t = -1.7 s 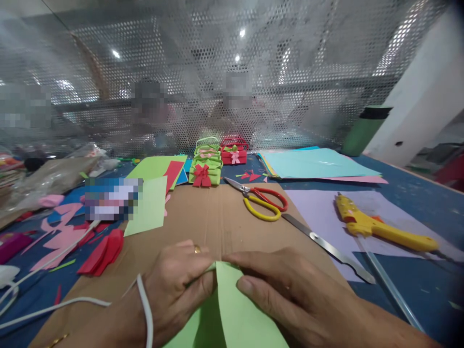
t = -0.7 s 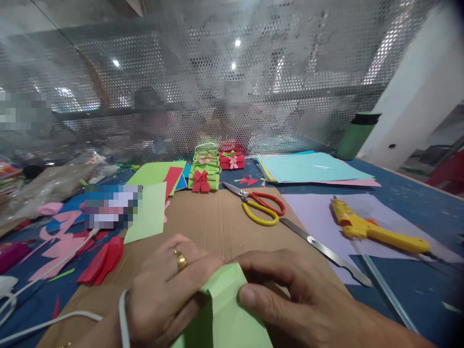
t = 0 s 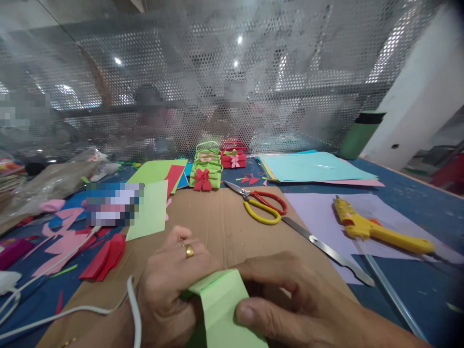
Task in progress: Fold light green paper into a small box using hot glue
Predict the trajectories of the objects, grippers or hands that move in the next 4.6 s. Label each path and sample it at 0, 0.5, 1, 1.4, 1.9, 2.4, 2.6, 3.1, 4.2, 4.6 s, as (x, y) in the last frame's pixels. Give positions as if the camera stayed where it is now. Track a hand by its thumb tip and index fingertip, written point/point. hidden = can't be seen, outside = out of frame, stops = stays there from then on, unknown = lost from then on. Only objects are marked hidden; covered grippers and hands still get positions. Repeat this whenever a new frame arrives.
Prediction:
light green folded paper: (226, 317) (226, 322) outside outside hidden outside outside outside hidden hidden
left hand: (223, 276)/(218, 294) (220, 273)/(203, 300) (234, 285)/(227, 293) outside outside outside outside outside outside unknown
right hand: (234, 327)/(232, 329) (240, 278)/(247, 289) (243, 273)/(248, 279) (272, 312)/(271, 331) outside outside outside outside outside outside

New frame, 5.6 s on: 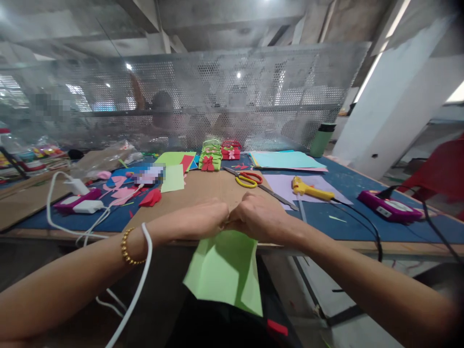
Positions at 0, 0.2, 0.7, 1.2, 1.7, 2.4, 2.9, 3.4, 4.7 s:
light green folded paper: (227, 271) (227, 269) (220, 234) (225, 224) (240, 242) (242, 272) (244, 261) (245, 263) (220, 260)
left hand: (223, 223)/(215, 233) (218, 222)/(214, 233) (217, 181)/(222, 181) (221, 205)/(226, 205) (230, 218)/(241, 215) (230, 235)/(233, 215) (218, 249)/(217, 216) (217, 252)/(220, 218) unknown
right hand: (229, 225)/(237, 226) (230, 223)/(238, 226) (234, 207)/(247, 217) unknown

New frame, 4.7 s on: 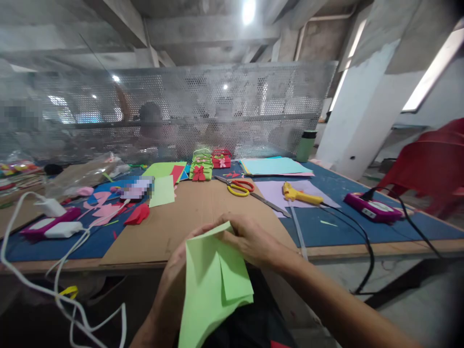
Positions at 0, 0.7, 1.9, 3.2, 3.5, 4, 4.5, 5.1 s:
light green folded paper: (213, 282) (228, 290) (234, 322) (233, 334) (236, 329) (224, 325) (221, 253) (209, 221)
right hand: (217, 233)/(219, 241) (220, 236)/(231, 244) (227, 264)/(227, 258) (237, 263)/(236, 273) (236, 265)/(238, 270) (240, 265)/(242, 271) (234, 213)/(235, 222) (222, 193)/(224, 198)

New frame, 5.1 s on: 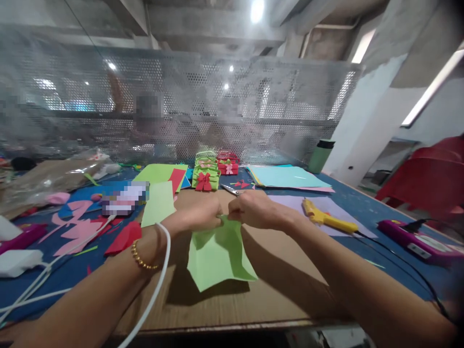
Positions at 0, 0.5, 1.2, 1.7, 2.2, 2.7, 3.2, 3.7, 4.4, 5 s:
light green folded paper: (220, 254) (242, 235) (228, 230) (226, 230) (223, 231) (224, 234) (222, 237) (228, 249) (240, 253) (252, 268)
left hand: (219, 224)/(212, 226) (228, 212)/(220, 223) (218, 208)/(208, 218) (211, 212)/(211, 219) unknown
right hand: (237, 215)/(239, 222) (242, 187)/(240, 200) (247, 211)/(242, 219) (242, 209)/(255, 216) (242, 213)/(238, 220) (246, 212)/(233, 215) (248, 207)/(234, 203) (237, 226)/(234, 223) (235, 219)/(233, 217) (232, 224)/(238, 228)

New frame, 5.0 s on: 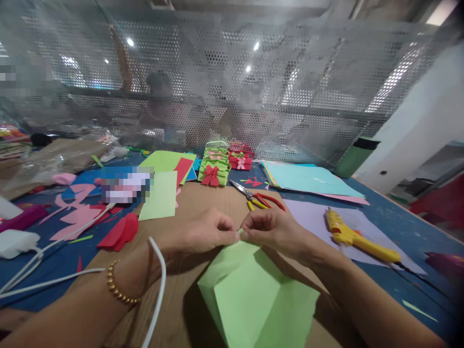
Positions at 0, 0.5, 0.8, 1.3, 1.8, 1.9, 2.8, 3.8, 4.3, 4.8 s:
light green folded paper: (255, 297) (255, 290) (256, 291) (250, 292) (248, 292) (248, 292) (247, 291) (248, 295) (249, 296) (244, 291)
left hand: (239, 242)/(221, 244) (233, 239)/(224, 241) (233, 239)/(227, 239) (232, 238)/(227, 240) (235, 237)/(229, 241) (234, 237)/(228, 240) (239, 231)/(224, 239) (238, 232)/(223, 239) (237, 225)/(223, 237) (238, 224)/(229, 237)
right hand: (237, 237)/(243, 239) (239, 232)/(241, 234) (238, 230)/(239, 231) (244, 229)/(240, 237) (244, 228)/(242, 241) (245, 230)/(242, 242) (246, 223)/(247, 233) (244, 227)/(255, 242) (243, 237)/(253, 245) (243, 223)/(261, 239)

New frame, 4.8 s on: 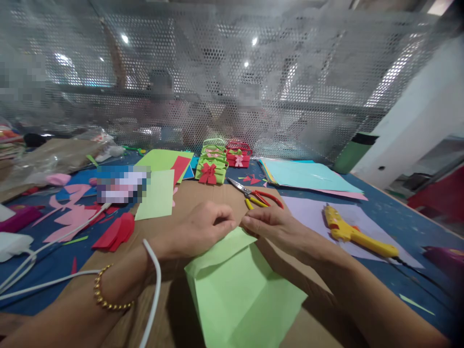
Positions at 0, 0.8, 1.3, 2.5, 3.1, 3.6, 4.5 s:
light green folded paper: (241, 290) (242, 292) (242, 295) (250, 227) (256, 238) (250, 268) (241, 267)
left hand: (235, 222)/(227, 235) (235, 223)/(229, 235) (236, 223)/(226, 234) (228, 197)/(225, 200) (240, 215)/(236, 208) (249, 209)/(240, 223) (239, 215)/(235, 223)
right hand: (240, 221)/(259, 237) (240, 228)/(253, 235) (250, 237)/(253, 241) (258, 193)/(249, 199) (251, 194)/(261, 212) (239, 209)/(250, 221) (241, 214)/(241, 214)

